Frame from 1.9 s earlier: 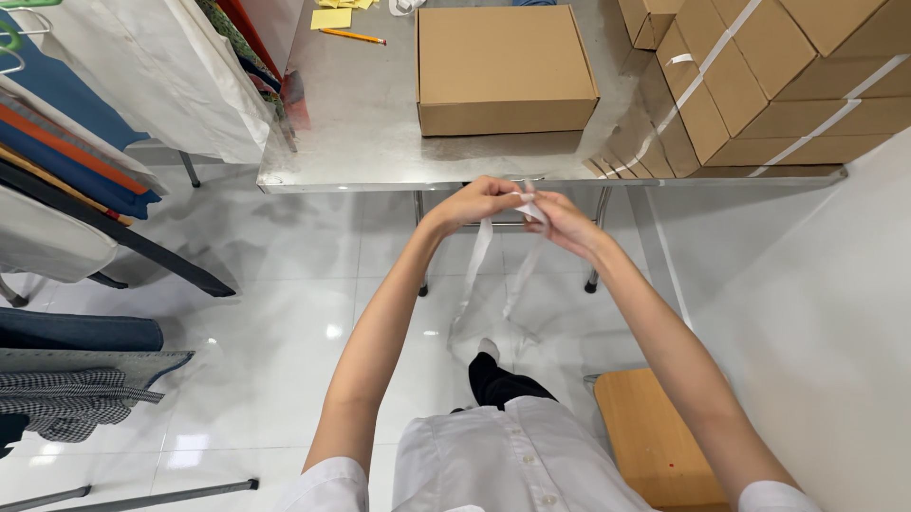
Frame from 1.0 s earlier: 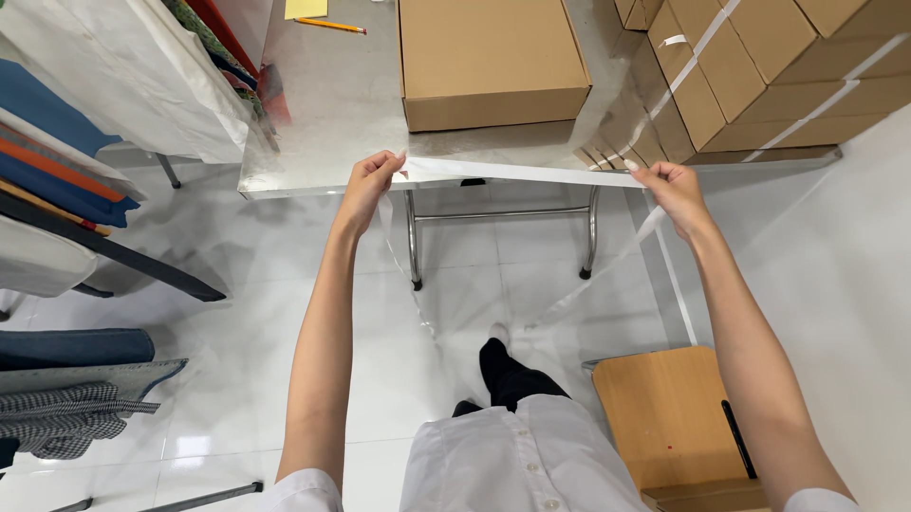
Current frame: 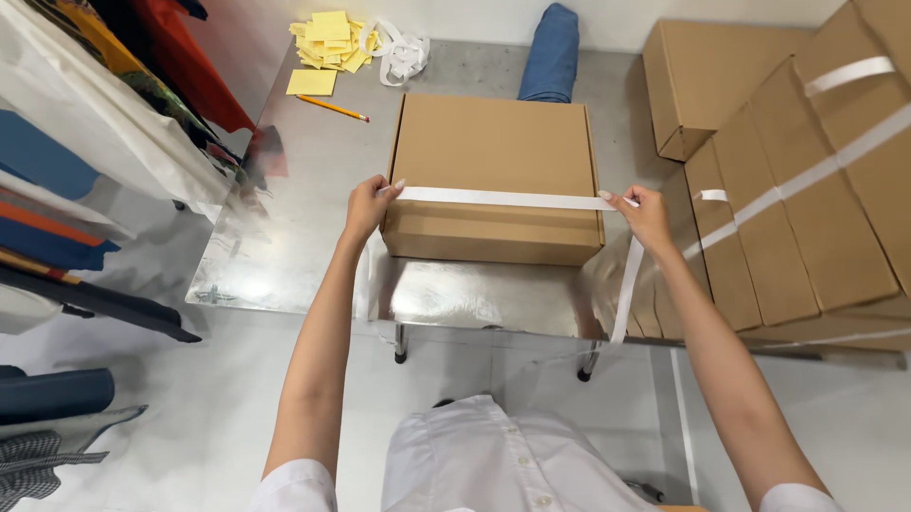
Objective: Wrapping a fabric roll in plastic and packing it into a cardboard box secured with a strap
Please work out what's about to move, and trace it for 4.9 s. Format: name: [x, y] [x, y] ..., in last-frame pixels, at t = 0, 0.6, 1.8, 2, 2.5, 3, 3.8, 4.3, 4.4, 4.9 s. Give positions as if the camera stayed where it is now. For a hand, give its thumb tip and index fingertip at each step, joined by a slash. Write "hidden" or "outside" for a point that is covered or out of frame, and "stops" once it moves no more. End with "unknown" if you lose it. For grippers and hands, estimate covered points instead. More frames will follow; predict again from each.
flat brown cardboard box: [492, 178] [492, 178] [492, 178] [489, 191] [481, 197] [483, 101] [492, 80] [482, 52] stops
long white strap: [501, 199] [490, 167] [489, 186] [488, 189] [472, 161] [561, 206] [485, 157] [484, 160] [484, 161] [483, 150]
left hand: [403, 187]/[392, 198] [396, 154]/[383, 165] [378, 197]/[381, 201] [382, 197]/[383, 202] [355, 208]/[357, 211] [362, 164]/[365, 163] [466, 142]/[473, 144] [486, 145]/[490, 148] stops
right hand: [604, 194]/[618, 208] [579, 165]/[596, 174] [590, 214]/[591, 211] [593, 216]/[595, 214] [589, 210]/[584, 204] [583, 156]/[572, 155] [491, 146]/[490, 143] [491, 153]/[490, 153] [488, 150]/[487, 152] [484, 140]/[485, 141]

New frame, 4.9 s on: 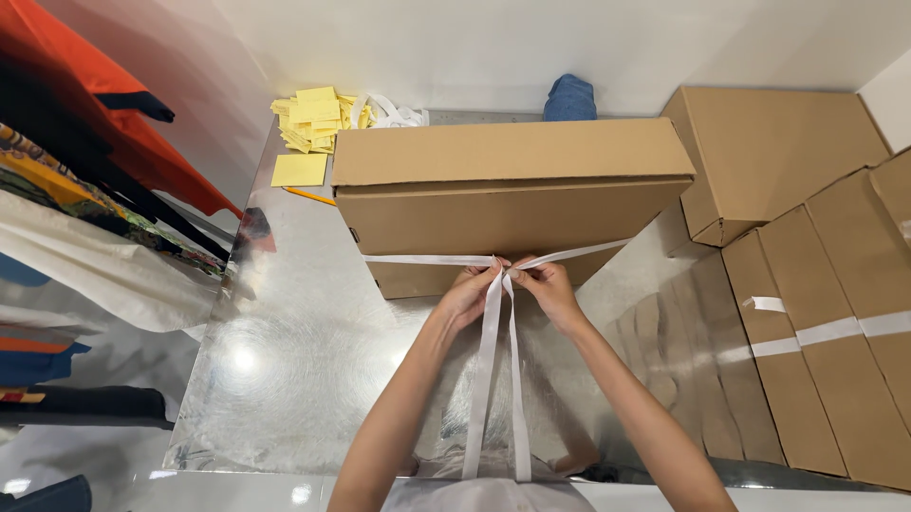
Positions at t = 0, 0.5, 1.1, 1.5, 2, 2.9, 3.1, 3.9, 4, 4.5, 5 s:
long white strap: [503, 273] [509, 265] [510, 263] [509, 267] [504, 259] [502, 257] [506, 259] [495, 247] [493, 244] [497, 249] [493, 256]
left hand: [502, 257]/[508, 262] [506, 249]/[511, 251] [509, 257]/[509, 262] [509, 257]/[509, 262] [504, 247]/[507, 249] [511, 243]/[495, 250] [514, 249]/[493, 254] [505, 241]/[484, 248] [504, 240]/[484, 249] [498, 243]/[480, 252] [492, 249]/[480, 261]
right hand: [505, 269]/[506, 268] [514, 252]/[514, 252] [514, 247]/[513, 248] [514, 249]/[520, 256] [508, 247]/[508, 245] [532, 282]/[531, 291] [590, 316]/[587, 329] [500, 247]/[502, 246] [497, 250]/[502, 247] [503, 247]/[505, 248] [498, 252]/[497, 255]

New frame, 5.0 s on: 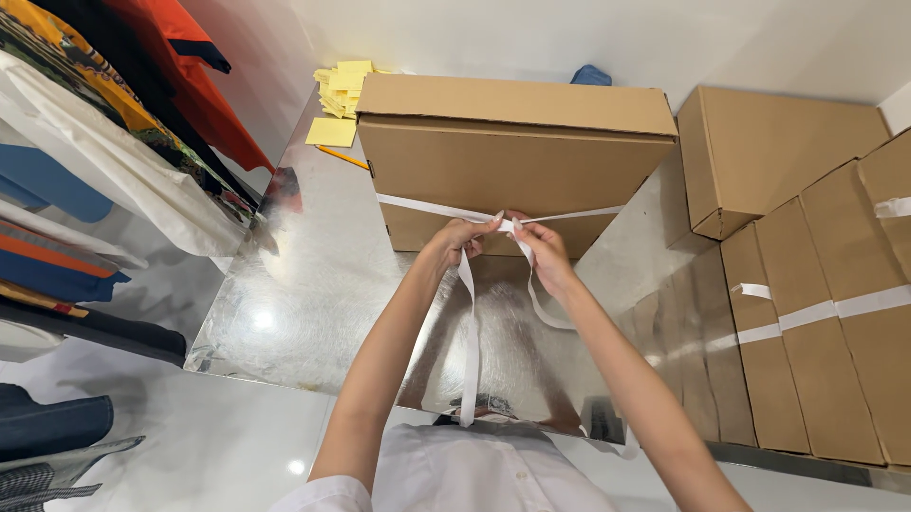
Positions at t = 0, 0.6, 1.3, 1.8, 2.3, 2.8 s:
flat brown cardboard box: [510, 164] [510, 164] [510, 164] [541, 162] [536, 170] [535, 176]
long white strap: [507, 225] [520, 222] [514, 213] [532, 211] [531, 214] [527, 217]
left hand: [507, 218]/[494, 229] [504, 272]/[517, 245] [502, 210]/[510, 210] [570, 122]/[566, 136] [560, 131]/[575, 135] [545, 148]/[580, 144]

